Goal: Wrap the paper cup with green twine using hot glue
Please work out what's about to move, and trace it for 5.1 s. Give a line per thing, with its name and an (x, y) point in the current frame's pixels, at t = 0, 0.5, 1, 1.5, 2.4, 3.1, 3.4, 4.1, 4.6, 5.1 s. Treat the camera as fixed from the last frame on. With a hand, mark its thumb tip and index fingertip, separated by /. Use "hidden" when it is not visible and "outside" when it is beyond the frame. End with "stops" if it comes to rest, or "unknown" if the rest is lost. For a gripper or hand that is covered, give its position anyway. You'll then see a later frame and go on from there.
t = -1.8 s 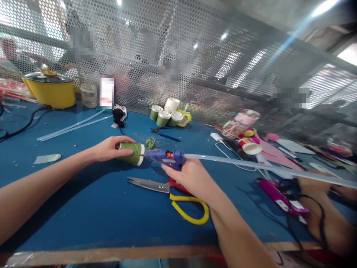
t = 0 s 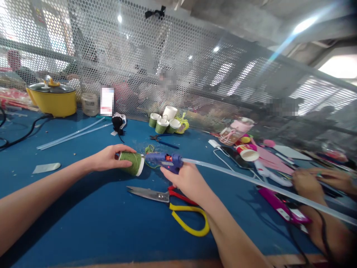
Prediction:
paper cup wrapped in green twine: (132, 163) (131, 162) (131, 162) (132, 162) (113, 131) (137, 165) (140, 170) (141, 170) (142, 175) (143, 174)
blue hot glue gun: (167, 161) (168, 163) (166, 167) (167, 160) (178, 148) (180, 154) stops
left hand: (132, 163)/(136, 154) (133, 161)/(135, 153) (133, 160)/(135, 152) (132, 163)/(135, 153) (116, 132)/(114, 122) (134, 171)/(139, 151) (136, 180)/(143, 159) (142, 169)/(142, 159) (141, 176)/(143, 163) (139, 181)/(142, 161)
right hand: (163, 167)/(170, 177) (164, 171)/(171, 182) (164, 174)/(169, 184) (163, 167)/(172, 177) (176, 149)/(176, 157) (160, 146)/(155, 155) (142, 166)/(149, 166) (158, 153)/(158, 149) (156, 155)/(155, 153) (154, 158)/(154, 155)

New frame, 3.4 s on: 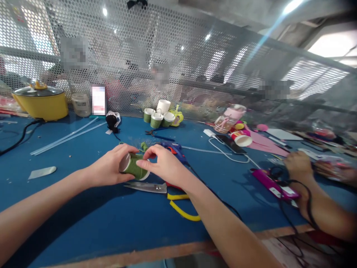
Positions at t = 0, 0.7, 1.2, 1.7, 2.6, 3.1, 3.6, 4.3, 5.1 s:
paper cup wrapped in green twine: (136, 165) (137, 165) (138, 169) (139, 169) (138, 160) (135, 169) (140, 181) (133, 166) (131, 164)
blue hot glue gun: (176, 151) (176, 151) (176, 151) (176, 151) (176, 151) (176, 151) (176, 151) (171, 148) (171, 139)
small ball of green twine: (144, 146) (144, 146) (144, 146) (144, 146) (144, 146) (144, 146) (142, 142) (126, 127) (126, 127)
left hand: (133, 175)/(138, 154) (137, 164)/(137, 155) (136, 171)/(138, 158) (135, 175)/(137, 157) (135, 168)/(136, 150) (134, 182)/(144, 157) (137, 194)/(149, 168) (134, 177)/(140, 155) (130, 173)/(140, 156)
right hand: (137, 161)/(145, 161) (151, 147)/(151, 143) (150, 149)/(149, 147) (149, 152)/(149, 150) (157, 140)/(155, 149) (149, 149)/(148, 158) (138, 144)/(138, 139) (176, 146)/(178, 150) (176, 149)/(176, 149)

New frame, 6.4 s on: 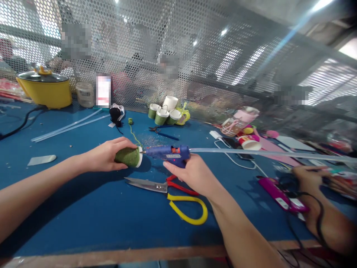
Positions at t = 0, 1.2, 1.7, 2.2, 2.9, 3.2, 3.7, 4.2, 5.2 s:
right hand: (164, 162)/(169, 166) (166, 164)/(172, 173) (167, 165)/(175, 176) (166, 161)/(172, 168) (167, 162)/(177, 170) (164, 158)/(175, 166) (166, 164)/(175, 173) (163, 158)/(173, 165) (166, 164)/(173, 172)

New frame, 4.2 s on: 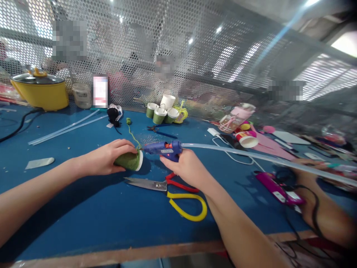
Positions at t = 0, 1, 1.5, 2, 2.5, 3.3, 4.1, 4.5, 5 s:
paper cup wrapped in green twine: (129, 160) (129, 159) (129, 160) (128, 157) (128, 157) (134, 161) (135, 164) (137, 169) (139, 169)
blue hot glue gun: (167, 149) (170, 154) (165, 149) (175, 141) (172, 144) (180, 148) stops
left hand: (125, 167)/(137, 154) (125, 167)/(136, 152) (125, 167)/(136, 153) (127, 166)/(136, 149) (127, 166)/(135, 150) (129, 168)/(140, 153) (135, 174)/(141, 153) (136, 177)/(142, 157) (136, 179)/(145, 158)
right hand: (162, 157)/(172, 163) (165, 162)/(172, 170) (161, 156)/(168, 162) (170, 149)/(173, 152) (171, 145)/(176, 153) (146, 135)/(138, 152) (150, 143)/(153, 144) (155, 138)/(158, 141) (150, 142)/(154, 146)

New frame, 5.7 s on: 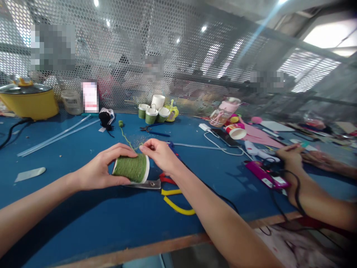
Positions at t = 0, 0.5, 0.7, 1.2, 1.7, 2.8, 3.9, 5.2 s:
paper cup wrapped in green twine: (132, 168) (132, 168) (132, 168) (127, 155) (124, 157) (131, 175) (124, 158) (122, 155)
blue hot glue gun: (172, 147) (172, 147) (172, 147) (172, 147) (172, 147) (172, 147) (164, 141) (161, 145)
left hand: (130, 179)/(136, 158) (130, 178)/(135, 155) (130, 178)/(136, 156) (127, 165)/(128, 146) (131, 163)/(128, 147) (134, 184)/(139, 163) (129, 166)/(128, 148) (126, 164)/(126, 147)
right hand: (138, 147)/(144, 150) (137, 148)/(142, 152) (137, 148)/(142, 152) (142, 141)/(144, 154) (141, 141)/(142, 151) (142, 143)/(139, 147) (169, 151)/(167, 147) (155, 154)/(161, 159)

